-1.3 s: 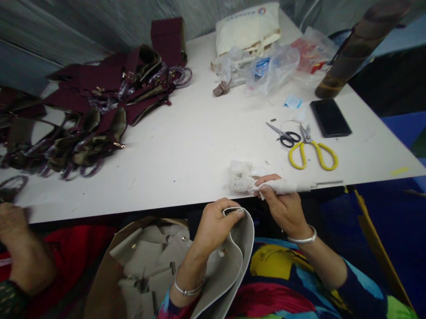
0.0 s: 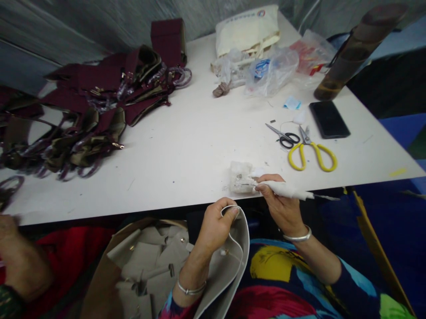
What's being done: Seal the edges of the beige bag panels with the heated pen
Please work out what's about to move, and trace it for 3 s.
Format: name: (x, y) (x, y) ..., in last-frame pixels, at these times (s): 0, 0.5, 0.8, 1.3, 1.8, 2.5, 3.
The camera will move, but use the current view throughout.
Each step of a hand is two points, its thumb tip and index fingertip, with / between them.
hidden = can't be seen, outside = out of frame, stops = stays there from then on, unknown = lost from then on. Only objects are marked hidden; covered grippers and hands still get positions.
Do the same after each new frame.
beige leather bag panel: (228, 261) (226, 263) (226, 264) (227, 271) (227, 276) (228, 286) (233, 301)
white wrapped heated pen: (285, 190) (262, 204) (276, 202) (271, 194) (270, 198) (283, 234) (281, 252)
left hand: (237, 208)/(237, 212) (236, 211)/(236, 213) (236, 212)/(236, 214) (236, 219)/(235, 220) (237, 221)/(235, 223) (234, 224)/(232, 228) (239, 231)/(234, 229)
right hand: (260, 185)/(258, 185) (243, 196)/(244, 190) (249, 192)/(249, 188) (249, 201)/(248, 206) (246, 206)/(245, 208) (252, 225)/(246, 219) (241, 240)/(244, 234)

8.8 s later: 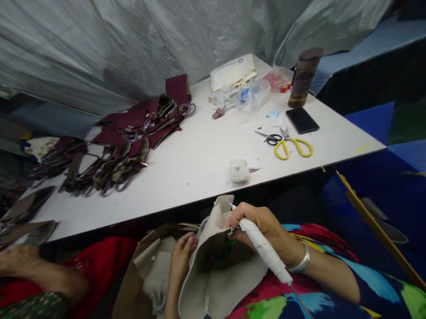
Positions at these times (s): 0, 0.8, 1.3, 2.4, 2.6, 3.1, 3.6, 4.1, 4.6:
beige leather bag panel: (220, 266) (214, 251) (184, 233) (237, 223) (237, 226) (239, 229) (239, 229) (236, 225) (234, 225)
white wrapped heated pen: (265, 250) (246, 222) (281, 176) (257, 179) (254, 175) (266, 174) (257, 175) (274, 174) (260, 178)
left hand: (191, 223)/(193, 224) (228, 209)/(232, 204) (187, 186)/(186, 190) (239, 198)/(240, 200) (239, 199)/(242, 200) (242, 200)/(245, 200) (245, 202)/(246, 204) (237, 196)/(236, 199) (233, 195)/(231, 197)
right hand: (230, 234)/(231, 231) (226, 205)/(227, 204) (257, 168)/(252, 169) (239, 177)/(241, 174) (238, 175)/(241, 173) (250, 180)/(249, 185) (242, 183)/(246, 190) (253, 175)/(251, 176) (242, 177)/(242, 174)

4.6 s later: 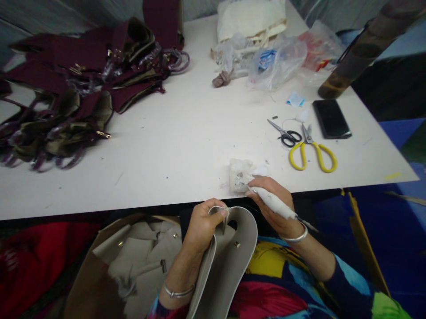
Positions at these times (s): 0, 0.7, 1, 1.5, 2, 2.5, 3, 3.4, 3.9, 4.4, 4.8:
beige leather bag panel: (226, 259) (221, 264) (221, 268) (221, 275) (217, 290) (223, 316) outside outside (224, 318) (211, 310) (205, 280)
white wrapped heated pen: (274, 203) (271, 197) (269, 201) (261, 203) (250, 203) (263, 259) (256, 254) (260, 257) (262, 254) (247, 255) (239, 239)
left hand: (229, 212)/(226, 212) (226, 212)/(221, 211) (226, 216)/(221, 214) (224, 218)/(220, 217) (219, 228)/(218, 230) (215, 238)/(215, 242) (218, 237)/(214, 219) (222, 241)/(207, 207) (220, 240)/(204, 209) (193, 240)/(184, 214) outside
right hand: (248, 194)/(248, 189) (246, 200)/(243, 205) (242, 206)/(239, 208) (236, 207)/(234, 208) (227, 214)/(227, 218) (231, 256)/(232, 239) (223, 250)/(229, 240) (229, 248)/(231, 241) (232, 250)/(233, 239) (228, 241)/(227, 239) (228, 231)/(224, 227)

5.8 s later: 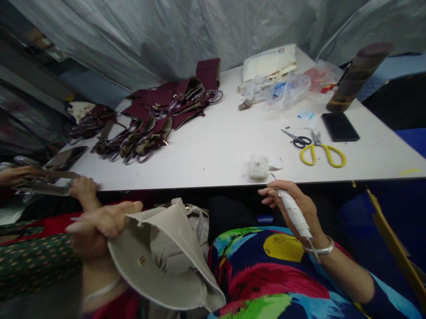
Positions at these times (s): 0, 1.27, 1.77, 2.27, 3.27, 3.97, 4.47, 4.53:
beige leather bag panel: (166, 257) (225, 240) (223, 238) (234, 229) (251, 215) (250, 213) stops
white wrapped heated pen: (294, 214) (261, 208) (259, 201) (311, 185) (284, 170) (281, 184) (277, 184) (276, 184)
small white glue bottle: (275, 165) (275, 165) (275, 165) (275, 165) (274, 164) (271, 175) stops
left hand: (87, 222)/(123, 237) (237, 190)/(237, 181) (247, 194)/(244, 194) unknown
right hand: (269, 195)/(267, 188) (242, 198)/(247, 193) (244, 191)/(249, 189) (285, 173)/(278, 173) (276, 167)/(275, 158) (271, 175)/(269, 171) (267, 175)/(267, 173) (267, 176)/(267, 174)

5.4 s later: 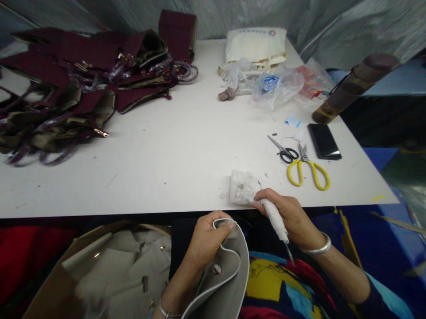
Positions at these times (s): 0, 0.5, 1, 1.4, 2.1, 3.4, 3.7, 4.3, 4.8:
right hand: (255, 207)/(257, 206) (255, 205)/(256, 204) (256, 204)/(257, 206) (255, 205)/(255, 207) (253, 203)/(255, 206) (274, 200)/(262, 203) (272, 200)/(261, 203) stops

